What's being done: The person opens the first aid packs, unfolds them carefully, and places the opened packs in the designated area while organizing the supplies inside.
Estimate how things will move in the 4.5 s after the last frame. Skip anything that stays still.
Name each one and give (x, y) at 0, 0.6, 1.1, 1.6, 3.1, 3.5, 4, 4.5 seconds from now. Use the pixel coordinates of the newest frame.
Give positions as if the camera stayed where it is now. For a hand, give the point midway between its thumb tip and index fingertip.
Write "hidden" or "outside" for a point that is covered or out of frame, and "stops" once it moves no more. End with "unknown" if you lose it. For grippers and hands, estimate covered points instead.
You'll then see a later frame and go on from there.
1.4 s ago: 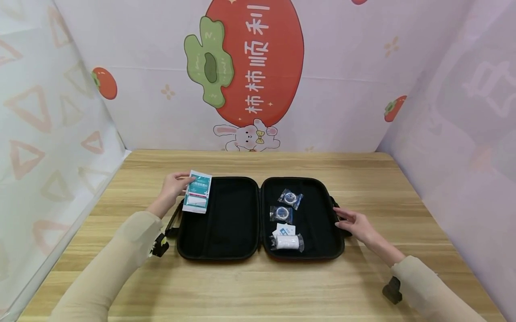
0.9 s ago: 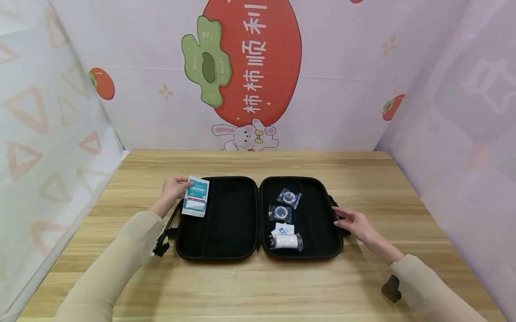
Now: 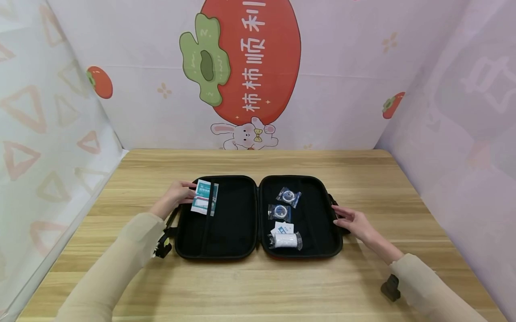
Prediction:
teal and white flat packet: (205, 198) (213, 198) (218, 198) (221, 198) (226, 198) stops
left hand: (194, 191) (201, 192) (208, 195) (210, 196) (208, 191) (222, 192) (255, 210) (281, 234)

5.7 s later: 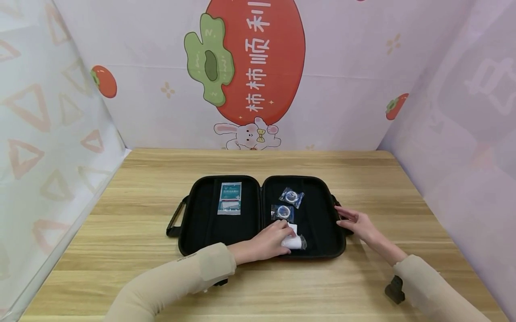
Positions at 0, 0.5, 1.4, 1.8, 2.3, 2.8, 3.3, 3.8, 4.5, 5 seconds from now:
wrapped white bandage roll: (293, 242) (290, 236) (267, 224) (252, 219) (222, 216) (201, 216) (201, 221) (205, 225) (215, 229) (222, 232)
left hand: (294, 246) (291, 238) (267, 222) (250, 218) (220, 213) (198, 214) (197, 217) (201, 221) (207, 226) (211, 231)

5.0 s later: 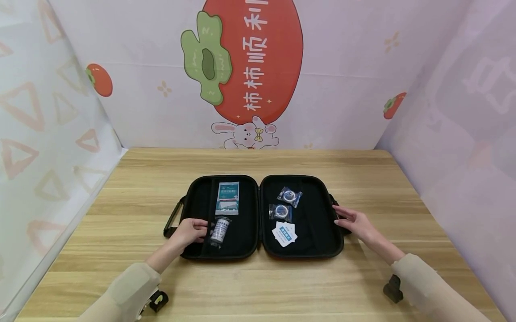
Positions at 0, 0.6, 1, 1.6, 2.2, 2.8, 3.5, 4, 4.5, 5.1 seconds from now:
tape roll in blue wrapper: (289, 196) (289, 196) (289, 196) (289, 196) (289, 196) (287, 197) (289, 198) (295, 192) (308, 186) (317, 187)
left hand: (209, 231) (211, 233) (203, 229) (186, 214) (180, 211) stops
right hand: (336, 214) (336, 214) (334, 211) (315, 195) (298, 192) (289, 197) (288, 199) (295, 191) (308, 186) (319, 187)

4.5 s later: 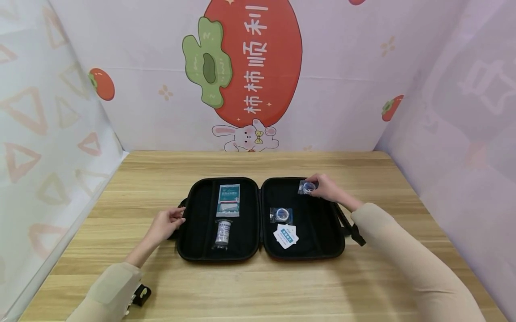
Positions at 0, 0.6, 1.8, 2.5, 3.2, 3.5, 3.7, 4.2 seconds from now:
tape roll in blue wrapper: (308, 188) (317, 188) (306, 190) (302, 192) (295, 191) (292, 191) stops
right hand: (308, 187) (319, 189) (307, 191) (304, 193) (303, 190) stops

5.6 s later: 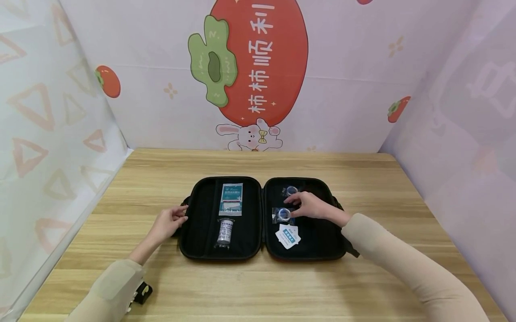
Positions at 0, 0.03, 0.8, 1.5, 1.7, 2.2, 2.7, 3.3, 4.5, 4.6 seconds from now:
tape roll in blue wrapper: (284, 215) (284, 215) (284, 215) (287, 211) (289, 210) (299, 208) (315, 203) (326, 203) (314, 209) (313, 209)
right hand: (287, 210) (287, 210) (285, 217) (289, 214) (291, 213) (300, 209) (317, 204) (328, 204) (316, 210) (315, 210)

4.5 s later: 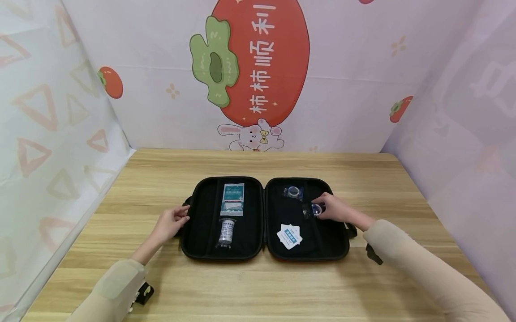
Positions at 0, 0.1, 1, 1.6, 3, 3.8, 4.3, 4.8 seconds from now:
tape roll in blue wrapper: (315, 209) (314, 209) (309, 211) (301, 210) (295, 205) stops
right hand: (317, 210) (316, 210) (315, 211) (310, 208) (308, 206) (305, 213) (294, 228) (289, 235)

